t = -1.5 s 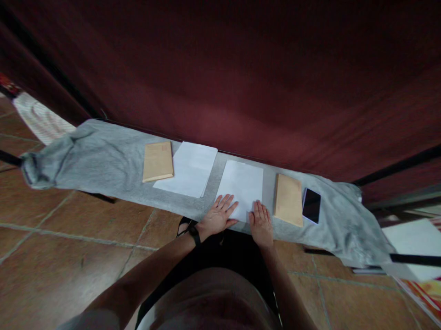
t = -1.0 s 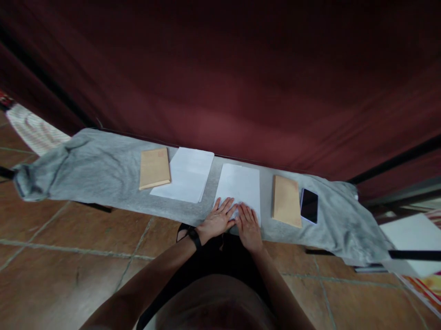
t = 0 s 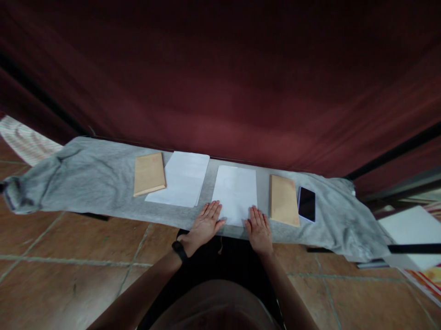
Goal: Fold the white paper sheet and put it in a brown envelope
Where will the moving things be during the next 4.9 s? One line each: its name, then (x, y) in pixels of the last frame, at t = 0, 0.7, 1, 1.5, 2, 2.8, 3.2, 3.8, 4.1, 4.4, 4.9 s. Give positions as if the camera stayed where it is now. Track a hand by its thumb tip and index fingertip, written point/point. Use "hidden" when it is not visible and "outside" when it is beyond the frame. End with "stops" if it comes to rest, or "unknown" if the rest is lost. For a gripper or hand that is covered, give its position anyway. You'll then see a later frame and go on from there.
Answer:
left hand: (223, 222)/(222, 207) (236, 211)/(235, 198) unknown
right hand: (247, 223)/(251, 209) (247, 222)/(251, 209) (248, 220)/(251, 209) (234, 209)/(233, 199) (239, 208)/(241, 197) (243, 209)/(249, 197) stops

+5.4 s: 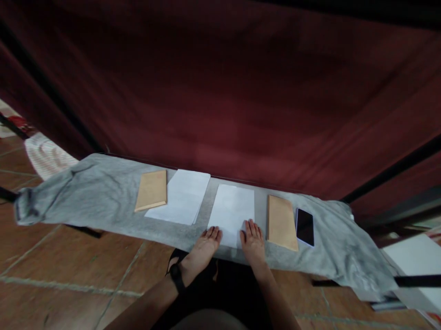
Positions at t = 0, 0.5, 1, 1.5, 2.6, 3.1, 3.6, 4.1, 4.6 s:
left hand: (209, 244)/(223, 235) (209, 236)/(212, 238) (211, 217)/(209, 204) (210, 219)/(208, 206) (209, 221)/(212, 215) (213, 229)/(221, 223) (225, 241)/(230, 228) (222, 242)/(229, 228) (224, 242)/(227, 225)
right hand: (244, 233)/(246, 222) (259, 252)/(252, 238) (252, 220)/(250, 220) (251, 226)/(253, 218) (250, 228)/(252, 222) (250, 228)/(251, 222) (231, 235)/(230, 224) (225, 242)/(228, 228) (227, 243)/(232, 228)

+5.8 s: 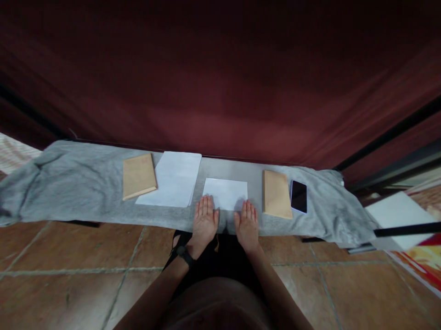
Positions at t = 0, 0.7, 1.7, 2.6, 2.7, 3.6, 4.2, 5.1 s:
left hand: (216, 212)/(211, 198) (219, 206)/(216, 193) (212, 203)/(205, 191) (217, 197)/(214, 185) (215, 196)/(211, 185) (222, 195)/(219, 184) (223, 192)/(224, 182) (214, 190)/(210, 180)
right hand: (236, 214)/(244, 202) (230, 208)/(235, 197) (239, 206)/(248, 196) (234, 199)/(239, 189) (235, 199)/(242, 189) (235, 196)/(240, 187) (227, 190)/(229, 183) (236, 191)/(243, 183)

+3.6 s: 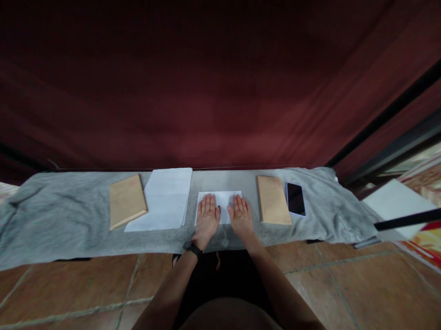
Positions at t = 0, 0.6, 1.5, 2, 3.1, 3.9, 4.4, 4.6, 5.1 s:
left hand: (217, 210)/(213, 197) (218, 205)/(218, 195) (208, 205)/(203, 195) (208, 206)/(202, 196) (209, 207)/(203, 197) (221, 216)/(218, 203) (202, 216)/(197, 205) (197, 217)/(197, 206) (214, 223)/(213, 208)
right hand: (230, 209)/(234, 198) (222, 203)/(223, 195) (232, 203)/(238, 193) (221, 205)/(223, 195) (234, 210)/(239, 199) (235, 211)/(239, 199) (234, 211)/(239, 199) (234, 210)/(239, 199) (233, 212)/(236, 199)

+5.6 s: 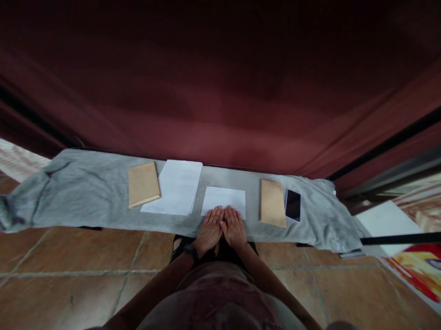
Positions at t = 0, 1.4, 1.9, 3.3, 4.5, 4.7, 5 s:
left hand: (220, 225)/(224, 212) (212, 220)/(207, 206) (224, 217)/(226, 206) (212, 211)/(208, 199) (222, 208)/(223, 197) (221, 208)/(219, 197) (216, 206)/(213, 195)
right hand: (223, 223)/(225, 211) (238, 222)/(244, 211) (225, 214)/(226, 204) (237, 213)/(243, 202) (227, 207)/(229, 198) (229, 207)/(233, 197) (234, 207)/(240, 198)

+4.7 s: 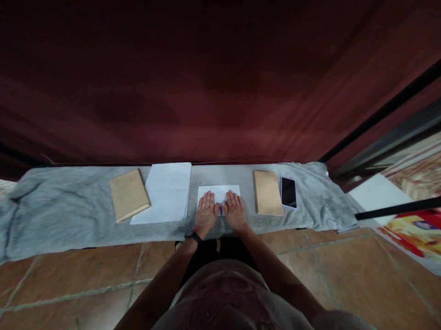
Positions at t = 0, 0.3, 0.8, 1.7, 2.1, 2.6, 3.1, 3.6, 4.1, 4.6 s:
left hand: (216, 207)/(213, 195) (211, 205)/(206, 195) (207, 205)/(200, 195) (217, 202)/(217, 192) (216, 202)/(216, 191) (216, 200)/(212, 190) (211, 199)/(205, 190) (216, 198)/(213, 188) (216, 196)/(216, 187) (209, 196)/(206, 186)
right hand: (224, 205)/(227, 194) (229, 204)/(234, 193) (234, 204)/(240, 194) (220, 201)/(221, 191) (221, 201)/(222, 191) (223, 199)/(226, 190) (228, 198)/(233, 189) (224, 198)/(226, 188) (222, 195)/(224, 187) (230, 194)/(233, 185)

